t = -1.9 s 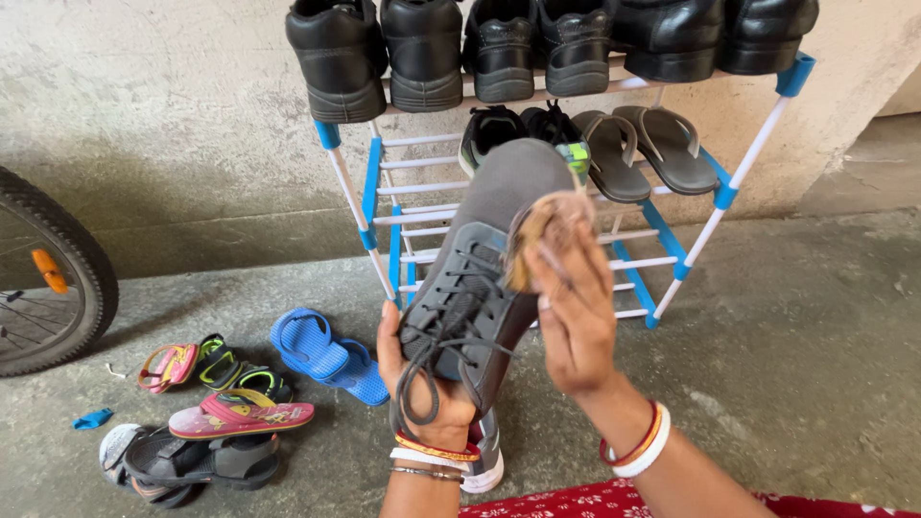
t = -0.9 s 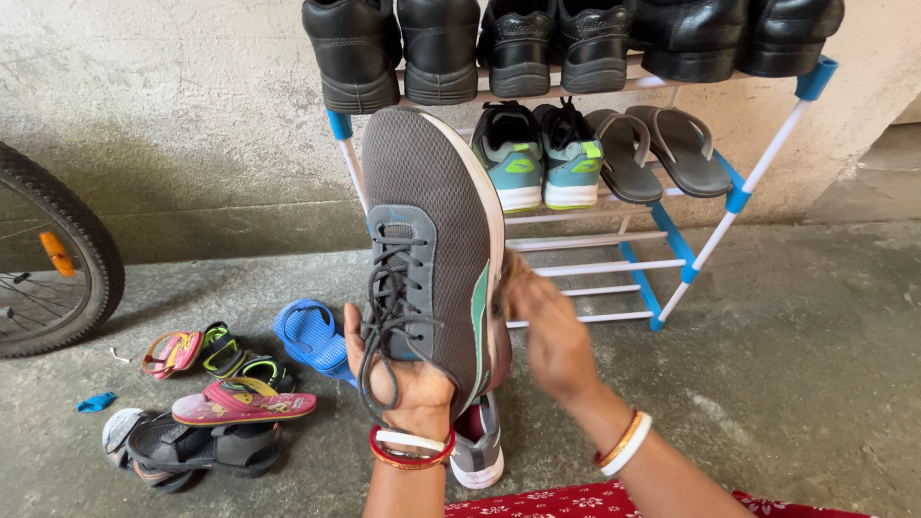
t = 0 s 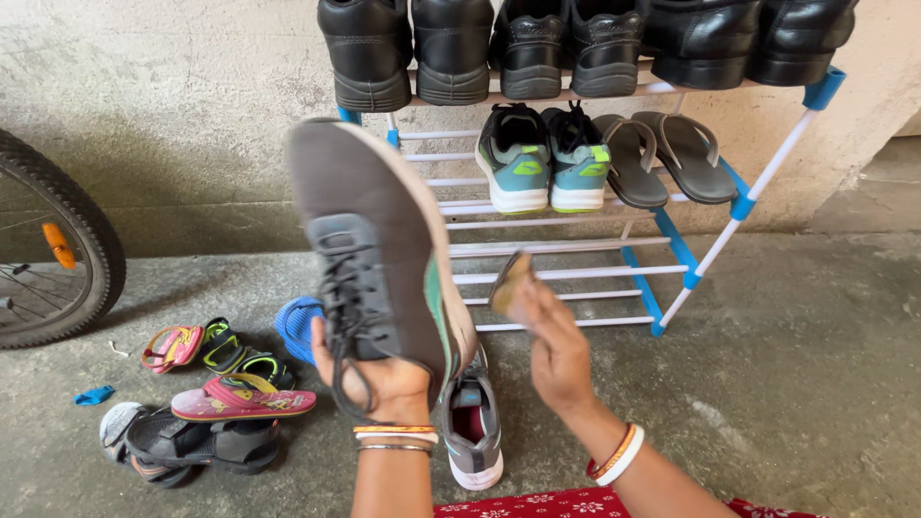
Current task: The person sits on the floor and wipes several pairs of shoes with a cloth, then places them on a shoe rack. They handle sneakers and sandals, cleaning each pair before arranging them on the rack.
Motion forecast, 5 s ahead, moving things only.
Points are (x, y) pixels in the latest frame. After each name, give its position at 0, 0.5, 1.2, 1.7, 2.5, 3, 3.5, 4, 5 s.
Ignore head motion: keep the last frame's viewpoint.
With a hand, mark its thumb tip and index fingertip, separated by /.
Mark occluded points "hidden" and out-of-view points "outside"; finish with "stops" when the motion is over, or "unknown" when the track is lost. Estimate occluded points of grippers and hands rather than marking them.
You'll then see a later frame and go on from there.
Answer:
gray sneaker with teal stripe: (386, 259) (497, 298) (484, 301) (465, 318) (504, 313) (492, 321) (499, 305) (548, 300) (531, 283)
brownish wiping cloth: (512, 285) (655, 199) (623, 192) (584, 222) (685, 215) (586, 227) (587, 216) (659, 193) (593, 232)
left hand: (314, 323)/(339, 273) (447, 292)/(477, 280) (534, 335)/(536, 312) (543, 349)/(545, 323) (559, 345)/(562, 321) (552, 352)/(555, 326) (522, 322)/(526, 297) (517, 321)/(523, 298) (453, 302)/(496, 292)
right hand: (537, 323)/(509, 292) (651, 237)/(662, 188) (645, 264)/(623, 240) (603, 252)/(578, 236) (702, 217)/(675, 197) (617, 241)/(606, 238) (605, 249)/(605, 227) (727, 234)/(679, 213) (596, 271)/(597, 243)

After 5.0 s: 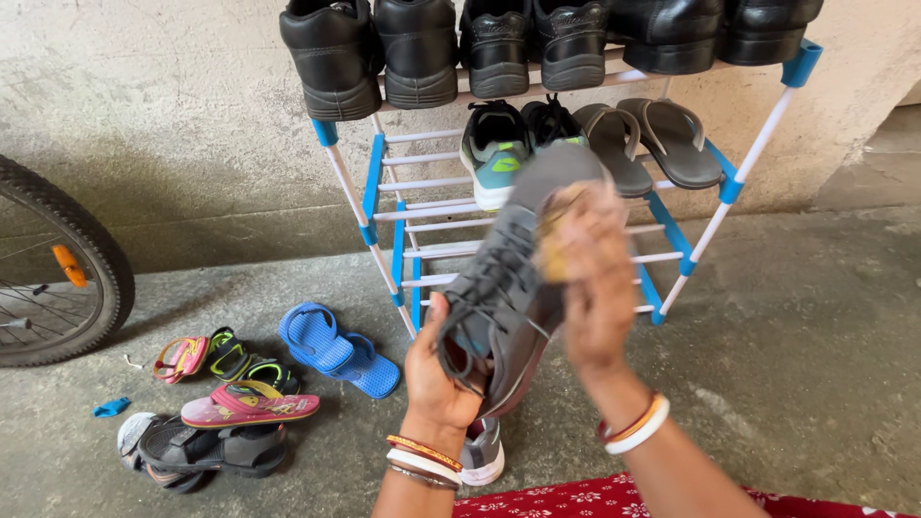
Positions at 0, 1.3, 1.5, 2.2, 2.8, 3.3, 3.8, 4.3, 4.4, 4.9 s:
gray sneaker with teal stripe: (511, 281) (396, 238) (451, 250) (467, 303) (491, 302) (472, 318) (486, 296) (466, 253) (451, 245) (453, 296)
brownish wiping cloth: (567, 227) (525, 300) (559, 233) (549, 243) (632, 236) (535, 246) (616, 208) (504, 296) (484, 332) (664, 219)
left hand: (434, 304)/(477, 291) (317, 303)/(358, 259) (362, 290)/(406, 258) (513, 329)/(498, 319) (521, 324)/(507, 315) (534, 337)/(519, 335) (503, 313)/(494, 310) (400, 291)/(428, 266) (379, 288)/(408, 258) (502, 320)/(497, 307)
right hand: (572, 266)/(571, 238) (540, 305)/(517, 309) (585, 274)/(564, 243) (568, 269)/(527, 241) (648, 239)/(622, 215) (553, 251)/(541, 247) (623, 230)/(624, 205) (499, 349)/(500, 302) (475, 371)/(471, 334) (656, 238)/(658, 207)

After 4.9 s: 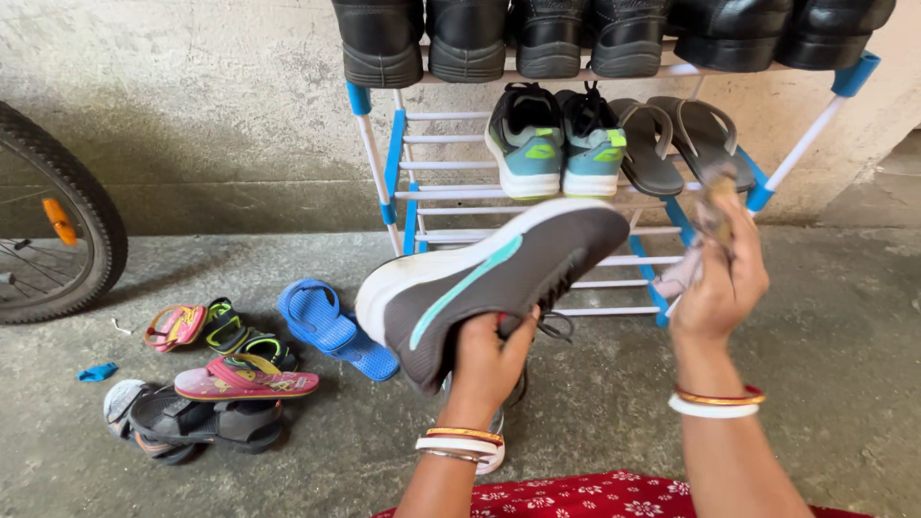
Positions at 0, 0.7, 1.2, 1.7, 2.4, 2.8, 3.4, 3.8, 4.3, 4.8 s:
gray sneaker with teal stripe: (486, 285) (499, 323) (525, 323) (513, 301) (476, 259) (513, 279) (510, 282) (517, 282) (468, 242) (473, 244)
brownish wiping cloth: (708, 223) (493, 262) (430, 413) (633, 252) (552, 279) (539, 246) (562, 242) (522, 261) (474, 291) (475, 296)
left hand: (537, 314)/(531, 300) (552, 362)/(551, 324) (544, 374)/(531, 372) (547, 328)/(543, 310) (376, 271)/(450, 249) (424, 283)/(495, 270) (451, 293)/(505, 268) (436, 286)/(508, 272) (365, 285)/(436, 251) (405, 286)/(446, 259)
right hand: (698, 242)/(703, 210) (517, 296)/(501, 249) (478, 404)/(428, 406) (657, 262)/(617, 234) (590, 285)/(546, 275) (564, 282)/(540, 234) (573, 269)/(551, 235) (559, 276)/(513, 259) (511, 323)/(475, 298) (498, 330)/(470, 294)

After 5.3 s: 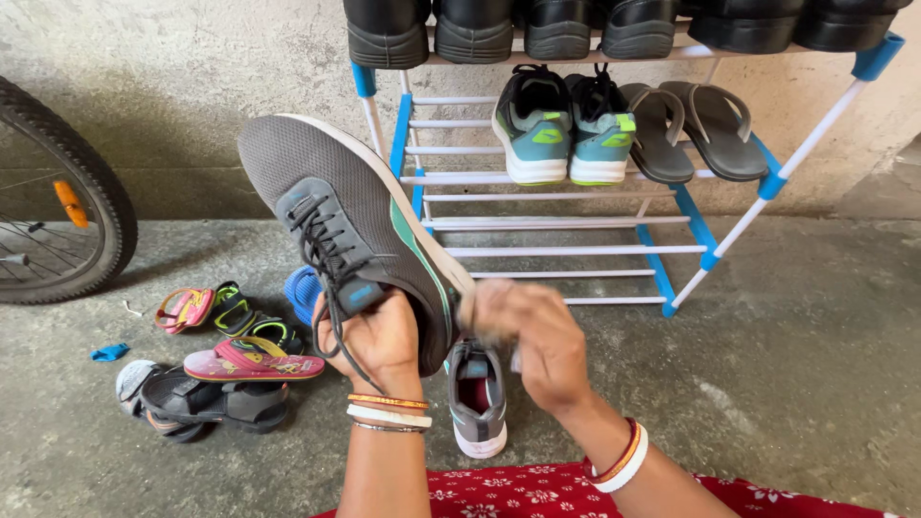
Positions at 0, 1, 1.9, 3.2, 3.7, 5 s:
gray sneaker with teal stripe: (357, 237) (408, 220) (525, 279) (502, 297) (535, 288) (577, 278)
brownish wiping cloth: (482, 309) (536, 314) (577, 241) (520, 275) (694, 244) (661, 204)
left hand: (326, 289)/(330, 249) (361, 292)/(377, 249) (486, 292)/(497, 290) (562, 340)/(553, 310) (543, 316)/(540, 296) (510, 280)/(538, 282)
right hand: (523, 322)/(482, 316) (553, 313)/(535, 309) (595, 281)/(561, 243) (534, 284)/(521, 267) (714, 221)/(702, 212) (661, 234)/(671, 192)

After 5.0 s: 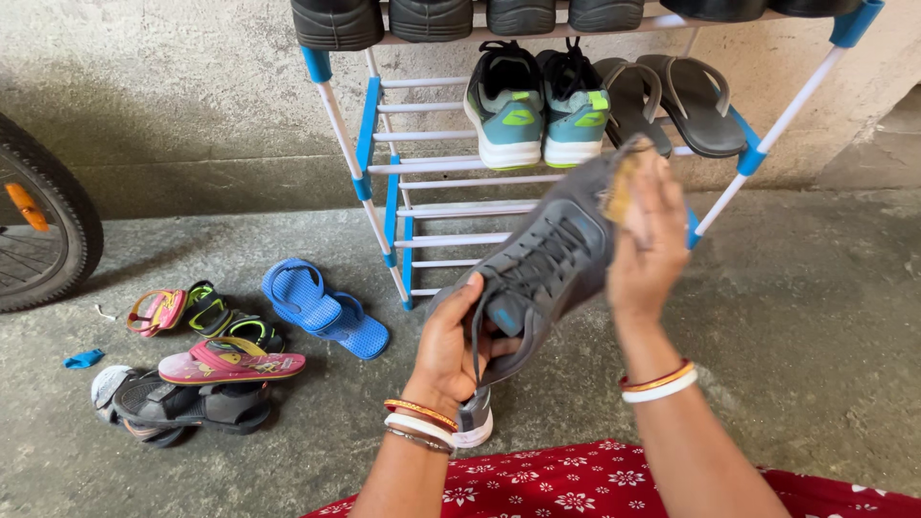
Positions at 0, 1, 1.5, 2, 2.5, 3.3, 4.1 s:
gray sneaker with teal stripe: (544, 269) (442, 204) (505, 292) (548, 304) (555, 317) (551, 331) (563, 356)
gray sneaker with teal stripe: (473, 417) (473, 417) (473, 417) (473, 417) (473, 417) (473, 417) (428, 328)
brownish wiping cloth: (629, 187) (486, 256) (558, 326) (590, 321) (579, 312) (579, 323) (509, 328)
left hand: (473, 275)/(504, 275) (364, 268)/(399, 245) (446, 272)/(473, 279) (514, 289)/(541, 299) (535, 309)/(558, 312) (548, 327)/(562, 335) (464, 342)/(469, 341)
right hand: (630, 219)/(638, 174) (481, 309)/(488, 253) (559, 333)/(547, 319) (595, 313)/(591, 306) (576, 337)/(580, 302) (581, 345)/(578, 316) (505, 337)/(506, 318)

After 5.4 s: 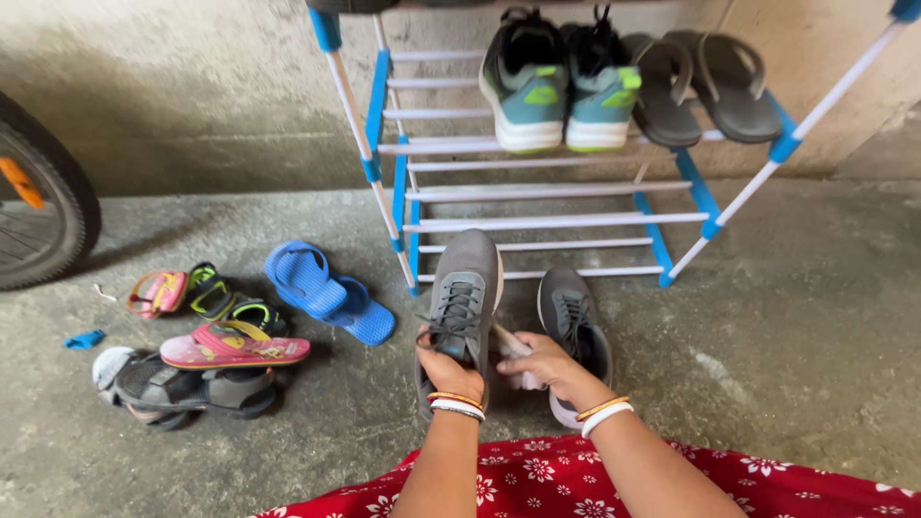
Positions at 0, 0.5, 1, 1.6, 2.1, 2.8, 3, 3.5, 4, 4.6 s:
gray sneaker with teal stripe: (460, 314) (500, 210) (525, 246) (489, 268) (494, 299) (521, 281) (526, 280) (515, 292) (518, 276) (500, 291)
brownish wiping cloth: (515, 354) (607, 243) (593, 211) (493, 295) (495, 287) (581, 198) (726, 173) (572, 225) (683, 188) (686, 175)
left hand: (423, 330)/(443, 314) (418, 264)/(444, 228) (525, 310)/(544, 247) (570, 356)/(563, 316) (578, 359)/(570, 302) (522, 338)/(505, 281) (473, 310)/(477, 263) (437, 294)/(486, 257) (413, 282)/(473, 244) (552, 331)/(544, 295)
right hand: (504, 367)/(503, 349) (629, 236)/(622, 226) (666, 262)/(653, 200) (595, 322)/(544, 275) (550, 358)/(511, 309) (644, 248)/(619, 195) (762, 170)/(739, 124) (580, 275)/(555, 245) (698, 228)/(712, 169) (710, 199)/(713, 145)

